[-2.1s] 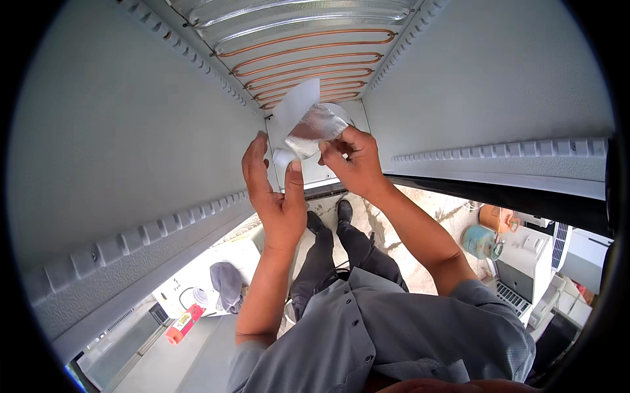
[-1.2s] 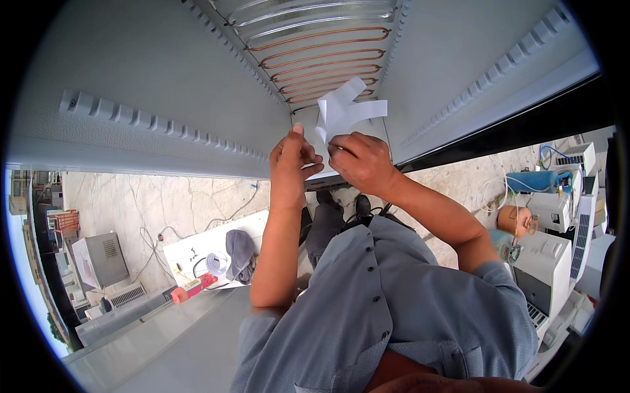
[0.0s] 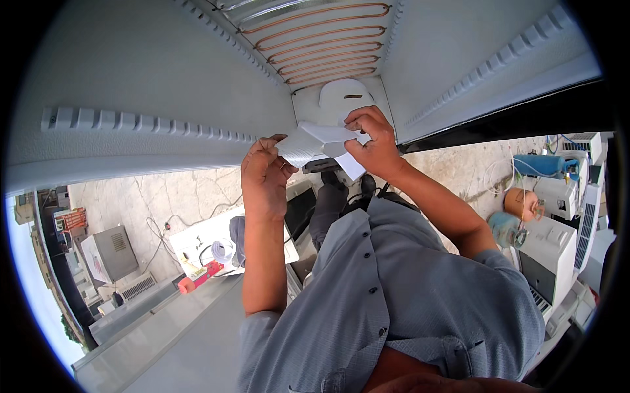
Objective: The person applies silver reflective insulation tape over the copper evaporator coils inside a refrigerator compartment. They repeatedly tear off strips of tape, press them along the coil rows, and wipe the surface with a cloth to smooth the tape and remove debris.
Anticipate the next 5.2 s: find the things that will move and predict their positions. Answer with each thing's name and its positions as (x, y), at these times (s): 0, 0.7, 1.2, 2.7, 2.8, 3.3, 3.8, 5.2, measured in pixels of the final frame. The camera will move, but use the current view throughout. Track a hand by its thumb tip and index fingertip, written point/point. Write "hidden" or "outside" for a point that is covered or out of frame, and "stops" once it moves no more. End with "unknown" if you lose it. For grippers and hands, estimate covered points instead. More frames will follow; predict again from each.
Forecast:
silver foil tape strip: (310, 145) (296, 92) (330, 56) (489, 74) (483, 74) (295, 91) (337, 112) (319, 18)
white tape backing paper: (335, 145) (379, 144) (400, 156) (503, 158) (495, 161) (461, 170) (437, 177) (406, 88)
left hand: (267, 150)/(276, 145) (207, 58)/(209, 18) outside unknown
right hand: (352, 137)/(352, 129) (396, 157)/(397, 154) (408, 174)/(407, 172) (463, 194)/(488, 175) (465, 178)/(505, 145) (409, 137)/(402, 147) (426, 139)/(428, 148) (386, 5)/(393, 8)

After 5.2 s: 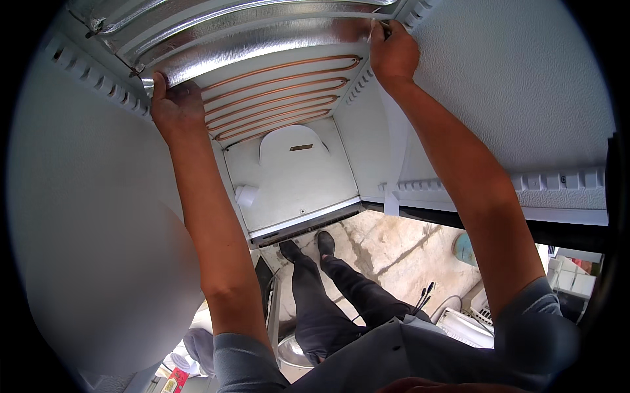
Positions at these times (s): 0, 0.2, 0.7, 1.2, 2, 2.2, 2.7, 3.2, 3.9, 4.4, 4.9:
white tape backing paper: (396, 147) (393, 149) (383, 144) (381, 137) (371, 128) (370, 122) (370, 126) (371, 133) stops
left hand: (155, 75)/(159, 70) (155, 75)/(159, 71) (159, 74)/(163, 71) (161, 78)/(164, 74) (161, 76)/(165, 72) (160, 77)/(162, 74) (159, 75)/(162, 72) (155, 74)/(160, 71) (156, 75)/(163, 77) (164, 95)/(172, 94) (198, 76)/(201, 50)

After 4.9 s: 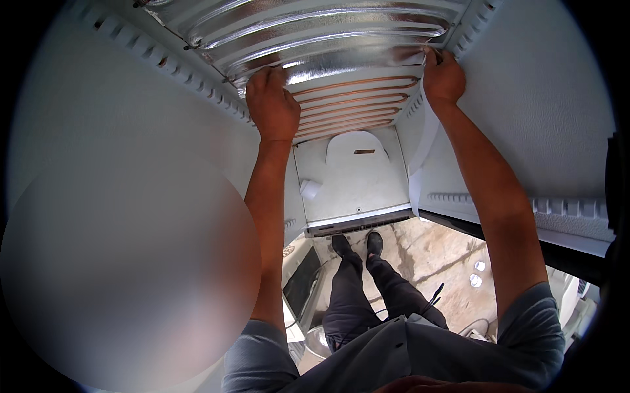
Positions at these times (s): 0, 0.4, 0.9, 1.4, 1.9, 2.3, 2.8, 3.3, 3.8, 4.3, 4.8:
white tape backing paper: (423, 147) (423, 150) (424, 149) (426, 155) (434, 146) (417, 222) (422, 234) (420, 250) (407, 249) (415, 249) (418, 253)
left hand: (280, 88)/(282, 68) (317, 93)/(319, 61) (358, 79)/(365, 52) (401, 75)/(413, 53) (404, 72)/(420, 51) (411, 72)/(427, 53) (418, 71)/(429, 56) (412, 77)/(428, 59) (333, 88)/(332, 59) (274, 101)/(251, 80) (259, 104)/(240, 81)
right hand: (428, 48)/(435, 57) (428, 49)/(434, 57) (427, 49)/(432, 57) (427, 52)/(432, 58) (444, 88)/(445, 96) (432, 211)/(433, 212) (438, 224)/(437, 226) (435, 238)/(434, 242) (426, 230)/(426, 235) (431, 231)/(430, 237) (442, 236)/(440, 241)

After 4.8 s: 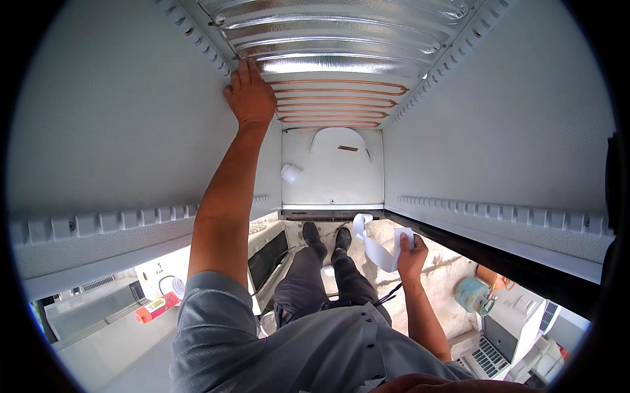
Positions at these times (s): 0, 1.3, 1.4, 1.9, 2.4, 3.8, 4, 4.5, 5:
white tape backing paper: (380, 248) (387, 255) (390, 256) (401, 243) hidden hidden hidden hidden hidden
left hand: (261, 83)/(249, 60) (390, 69)/(394, 65) (396, 70)/(398, 67) (390, 69)/(394, 67) (330, 51)/(334, 56) (320, 42)/(337, 42) (319, 45)/(336, 46) (315, 52)/(330, 52) (289, 58)/(301, 57)
right hand: (404, 236)/(403, 241) (403, 252)/(401, 256) (404, 254)/(402, 257) (402, 244)/(413, 237) (392, 58)/(403, 62) (377, 42)/(373, 47) (384, 45)/(378, 48) (384, 56)/(380, 57) (380, 62)/(376, 60)

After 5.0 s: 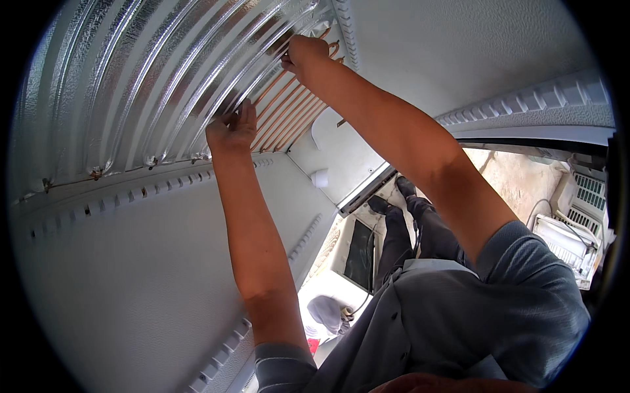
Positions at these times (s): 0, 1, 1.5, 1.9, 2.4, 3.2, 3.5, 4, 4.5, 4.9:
left hand: (227, 117)/(235, 105) (201, 141)/(204, 129) (225, 99)/(228, 88) (200, 137)/(205, 126) (208, 138)/(213, 130) (236, 121)/(242, 113) (208, 149)/(215, 144) (238, 155)/(242, 148) (367, 250)/(370, 248) (379, 291)/(381, 288)
right hand: (291, 47)/(287, 49) (312, 21)/(310, 27) (270, 66)/(276, 69) (315, 31)/(319, 31) (300, 50)/(326, 32) (250, 101)/(250, 105) (257, 80)/(260, 91) (311, 43)/(330, 22) (303, 22)/(312, 21) (317, 12)/(310, 0)

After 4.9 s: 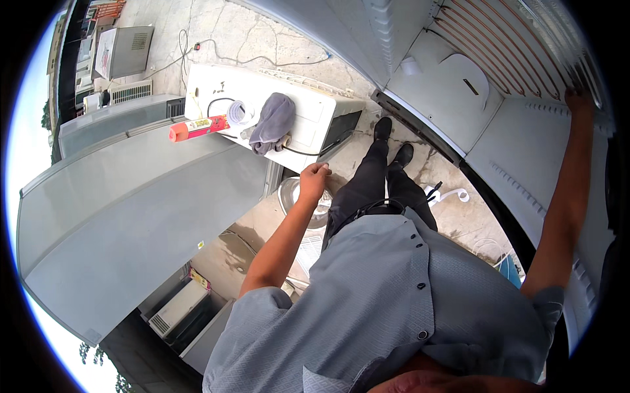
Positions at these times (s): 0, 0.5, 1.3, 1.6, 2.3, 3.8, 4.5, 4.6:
gray cloth: (273, 122) (273, 122) (354, 96) (557, 92) (491, 24) outside (537, 62) (535, 72)
left hand: (326, 165)/(328, 165) (267, 135)/(247, 136) (358, 187)/(307, 118) unknown
right hand: (571, 86)/(578, 83) (535, 101)/(532, 102) (422, 125)/(475, 80) (584, 115)/(583, 126) (542, 52)/(545, 66) outside (570, 90)/(569, 97) (567, 89)/(568, 94)

